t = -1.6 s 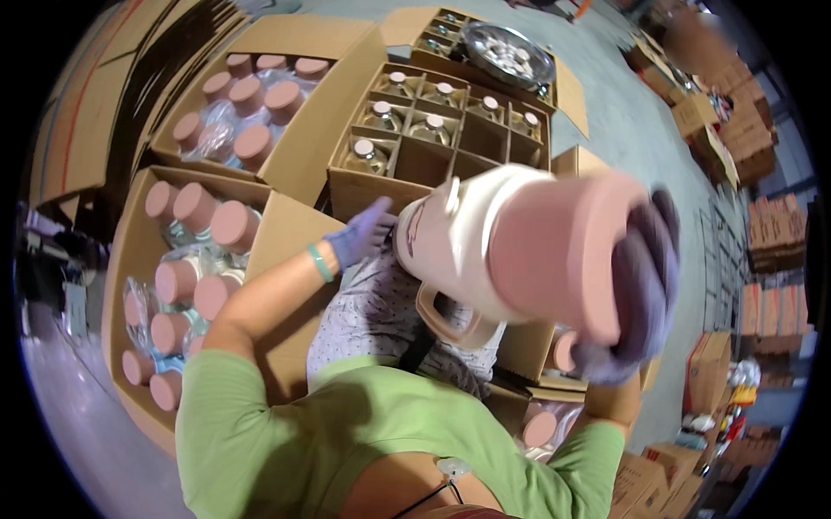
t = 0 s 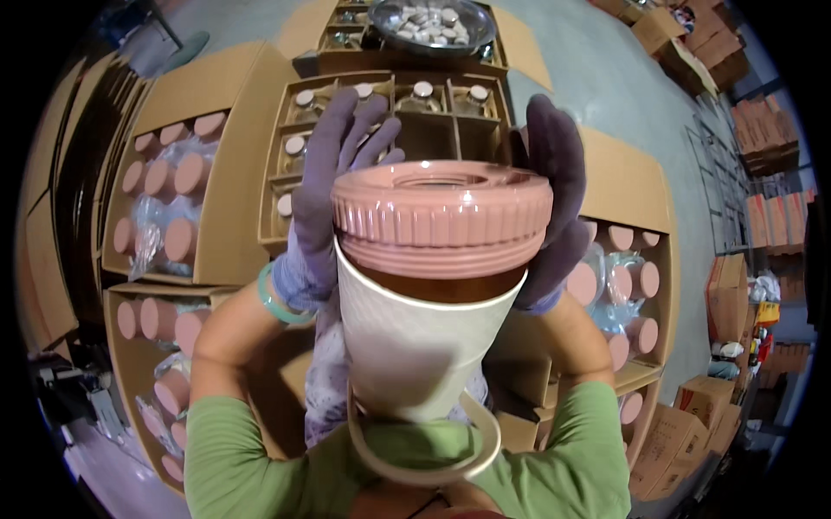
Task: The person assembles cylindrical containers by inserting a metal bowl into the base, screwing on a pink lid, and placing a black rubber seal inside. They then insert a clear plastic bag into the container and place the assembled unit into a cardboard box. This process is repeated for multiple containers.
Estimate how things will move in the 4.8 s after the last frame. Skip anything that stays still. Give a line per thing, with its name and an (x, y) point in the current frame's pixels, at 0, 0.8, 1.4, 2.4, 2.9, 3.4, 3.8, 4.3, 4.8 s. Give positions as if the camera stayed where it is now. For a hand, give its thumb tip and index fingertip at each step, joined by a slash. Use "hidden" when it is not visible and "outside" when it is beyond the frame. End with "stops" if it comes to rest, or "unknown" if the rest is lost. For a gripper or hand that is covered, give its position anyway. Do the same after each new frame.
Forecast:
cream thermos shell with handle: (418, 344) (404, 302) (404, 302) (431, 324) stops
pink ribbed screw lid: (441, 214) (470, 153) hidden (462, 162) (463, 53) (400, 28) (458, 31) (521, 57) (506, 103)
silvery glass thermos liner: (287, 211) (303, 208) (325, 57) (439, 241) (435, 219) (435, 219) (435, 219) (452, 232) (443, 236)
left hand: (288, 176)/(335, 79) (316, 210)/(298, 189) (353, 169)/(386, 38) (343, 184)/(409, 203) (450, 72)/(460, 56) (391, 57)/outside (413, 91)/outside (434, 251)/(463, 210) (430, 221)/(452, 192)
right hand: (544, 242)/(519, 154) (497, 155)/(513, 157) (489, 46)/(407, 36) (478, 173)/(474, 183) (461, 121)/(496, 45) (451, 50)/(430, 40) (469, 71)/outside (608, 54)/(558, 33) (594, 98)/(548, 73)

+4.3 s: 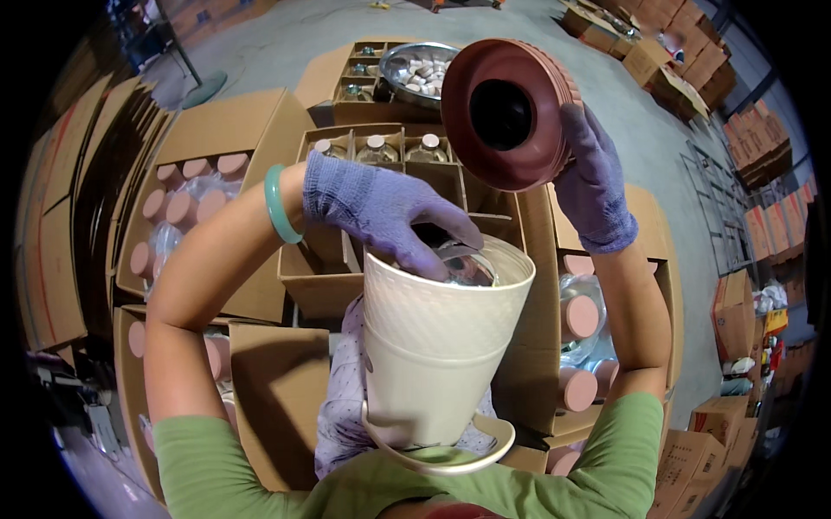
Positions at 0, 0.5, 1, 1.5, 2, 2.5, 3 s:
pink ribbed screw lid: (509, 114) (499, 154) (442, 232) (448, 238) (453, 231) (473, 254) (457, 243)
left hand: (442, 281)/(466, 249) (438, 256)/(456, 233) (356, 189)/(412, 193) (388, 202)/(419, 211) (393, 193)/(418, 209) (430, 259)/(443, 241) (404, 208)/(432, 193)
right hand: (578, 103)/(539, 89) (571, 143)/(533, 125) (504, 266)/(463, 209) (510, 257)/(470, 223) (514, 230)/(478, 219) (520, 217)/(460, 223) (536, 227)/(474, 211)

